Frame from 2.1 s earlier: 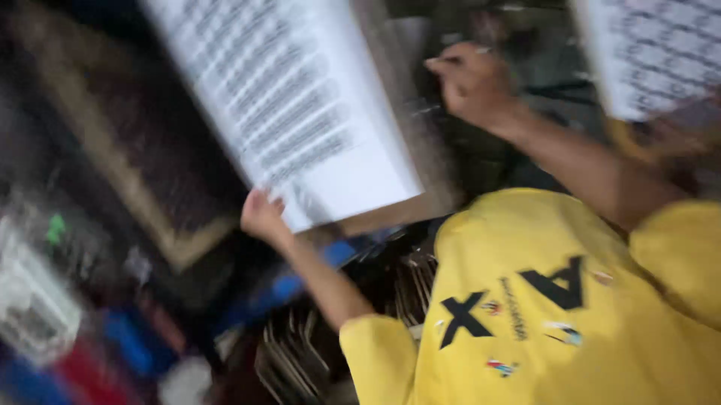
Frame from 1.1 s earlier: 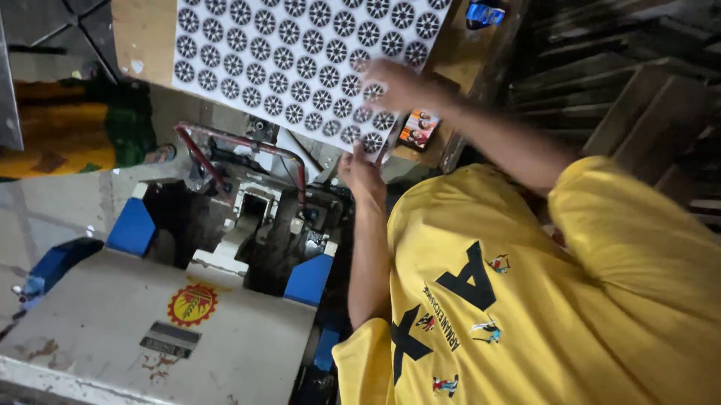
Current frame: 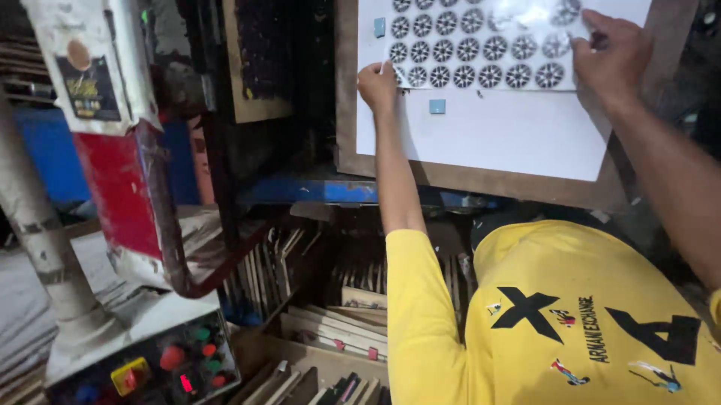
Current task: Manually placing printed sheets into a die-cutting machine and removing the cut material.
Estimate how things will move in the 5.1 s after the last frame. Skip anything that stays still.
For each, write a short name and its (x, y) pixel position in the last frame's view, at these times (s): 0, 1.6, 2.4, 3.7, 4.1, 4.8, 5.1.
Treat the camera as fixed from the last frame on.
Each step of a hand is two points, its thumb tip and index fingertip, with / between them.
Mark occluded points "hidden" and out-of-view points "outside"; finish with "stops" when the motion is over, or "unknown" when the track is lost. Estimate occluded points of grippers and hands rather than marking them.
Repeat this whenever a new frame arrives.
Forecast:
white sheet printed with black wheels: hidden outside (509, 52) hidden hidden hidden hidden
white sheet printed with black wheels: hidden outside hidden outside outside (560, 62) (506, 59)
left hand: (391, 62)/(392, 71) outside (407, 70)/(405, 75) (699, 173)/(696, 181) outside (432, 95)/(433, 103) (395, 107)/(397, 115)
right hand: (586, 46)/(588, 18) outside (617, 61)/(633, 26) outside outside (665, 71)/(675, 34) (614, 94)/(615, 78)

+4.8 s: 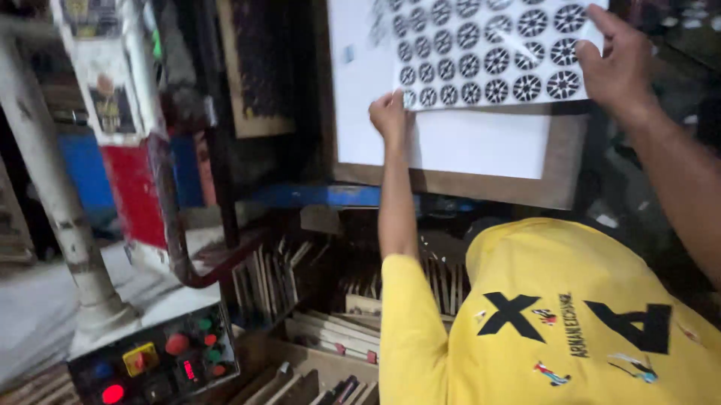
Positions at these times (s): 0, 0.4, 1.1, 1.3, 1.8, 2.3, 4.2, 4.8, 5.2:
white sheet printed with black wheels: (490, 47) (448, 50) hidden hidden hidden (373, 65) hidden hidden hidden
white sheet printed with black wheels: outside outside outside outside outside (513, 6) hidden (402, 89) hidden
white sheet printed with black wheels: hidden hidden hidden hidden outside outside outside (577, 45) (506, 57)
left hand: (399, 92)/(401, 100) (369, 107)/(371, 114) (630, 178)/(626, 171) (656, 182)/(648, 182) outside (421, 116)/(423, 115) outside (447, 144)/(449, 145) (409, 90)/(410, 98)
right hand: (582, 46)/(586, 14) (546, 72)/(543, 57) (684, 155)/outside (683, 150)/(687, 145) unknown

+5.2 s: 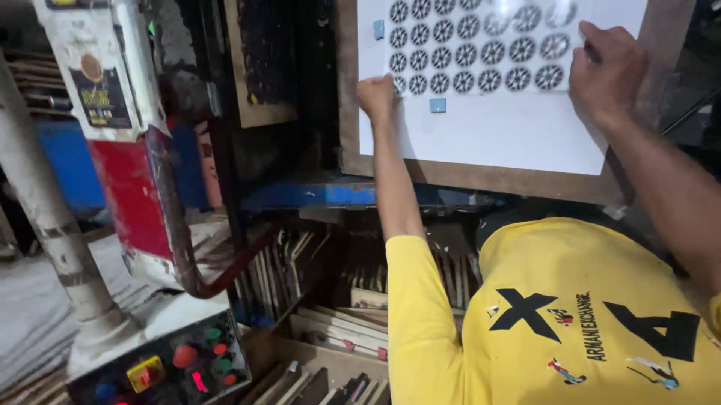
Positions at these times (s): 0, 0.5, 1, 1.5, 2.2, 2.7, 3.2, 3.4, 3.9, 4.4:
white sheet printed with black wheels: outside outside outside outside (519, 19) outside stops
left hand: (387, 75)/(388, 83) (467, 143)/(470, 139) (682, 179)/(679, 182) outside (402, 70)/(402, 75) (397, 80)/(400, 79) outside outside outside (609, 95)/(606, 102)
right hand: (582, 55)/(583, 28) (710, 137)/outside (700, 148)/(715, 130) outside (609, 32)/outside (633, 58)/(624, 43) outside (691, 148)/outside outside outside

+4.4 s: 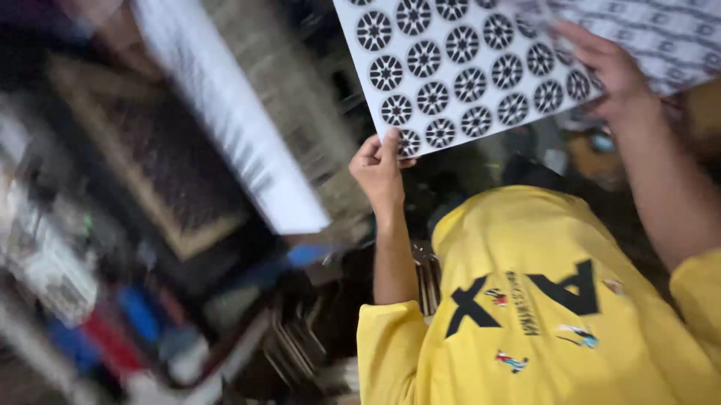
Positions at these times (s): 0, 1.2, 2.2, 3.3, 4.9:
white sheet printed with black wheels: (653, 36) (653, 36) outside (254, 86) hidden
white sheet printed with black wheels: hidden hidden (707, 17) (707, 17) (648, 36)
left hand: (389, 129)/(397, 131) (406, 160)/(421, 158) (505, 87)/(501, 70) (272, 153)/(271, 152) (543, 71)/(544, 57)
right hand: (574, 51)/(557, 26) (539, 101)/(560, 56) (644, 64)/(642, 36) (460, 83)/(443, 71) unknown

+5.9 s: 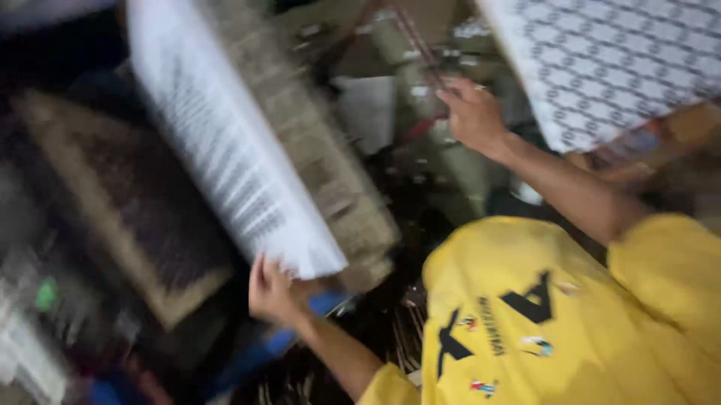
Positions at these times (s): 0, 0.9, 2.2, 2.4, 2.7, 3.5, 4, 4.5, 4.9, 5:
white sheet printed with black wheels: (614, 62) (659, 5) (224, 199) (224, 199) (224, 199) (224, 199) (224, 199) hidden hidden hidden
white sheet printed with black wheels: hidden hidden (532, 52) (532, 52) (532, 52) (535, 46) (377, 118) (303, 158) (237, 143) (237, 143)
left hand: (272, 261)/(266, 255) (529, 109)/(528, 107) (275, 241)/(279, 248) (281, 261)/(291, 266) (429, 192)/(429, 185) (493, 114)/(489, 112) (340, 211)/(347, 205) (272, 217)/(276, 222) (265, 268)/(262, 261) (345, 250)/(355, 242)
right hand: (453, 112)/(439, 94) (557, 104)/(573, 75) (387, 143)/(373, 136) (407, 123)/(393, 109) (501, 139)/(506, 100) (613, 102)/(622, 81) (472, 83)/(451, 73) (369, 134)/(360, 126) (448, 115)/(437, 106) (504, 111)/(508, 86)

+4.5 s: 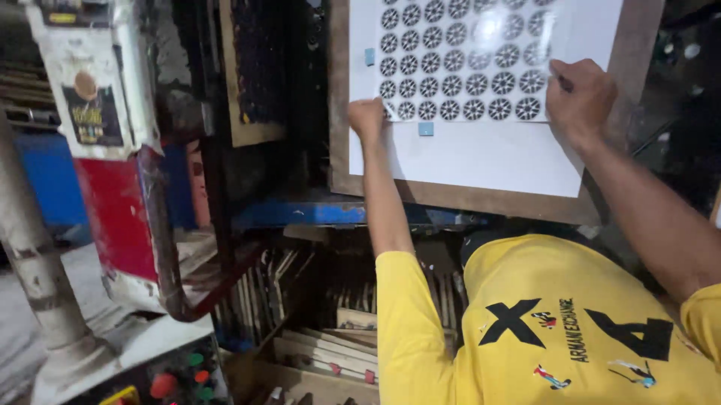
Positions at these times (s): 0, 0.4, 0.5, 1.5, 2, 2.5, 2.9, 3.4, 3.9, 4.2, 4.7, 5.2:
white sheet printed with black wheels: (464, 56) outside outside outside outside hidden hidden hidden hidden hidden hidden hidden
white sheet printed with black wheels: outside outside outside outside (656, 47) (475, 45) outside outside outside outside outside hidden
white sheet printed with black wheels: hidden hidden hidden outside outside outside outside outside outside outside (520, 34) outside
left hand: (375, 97)/(374, 104) (364, 138)/(363, 130) (461, 175)/(470, 174) (699, 165)/(695, 161) (463, 118)/(467, 124) (378, 93)/(378, 101) (428, 156)/(432, 156) (642, 214)/(642, 212) (688, 178)/(682, 175) outside (413, 92)/(414, 99) (361, 112)/(355, 115)
right hand: (552, 78)/(551, 63) (646, 117)/(645, 100) (695, 155)/outside unknown

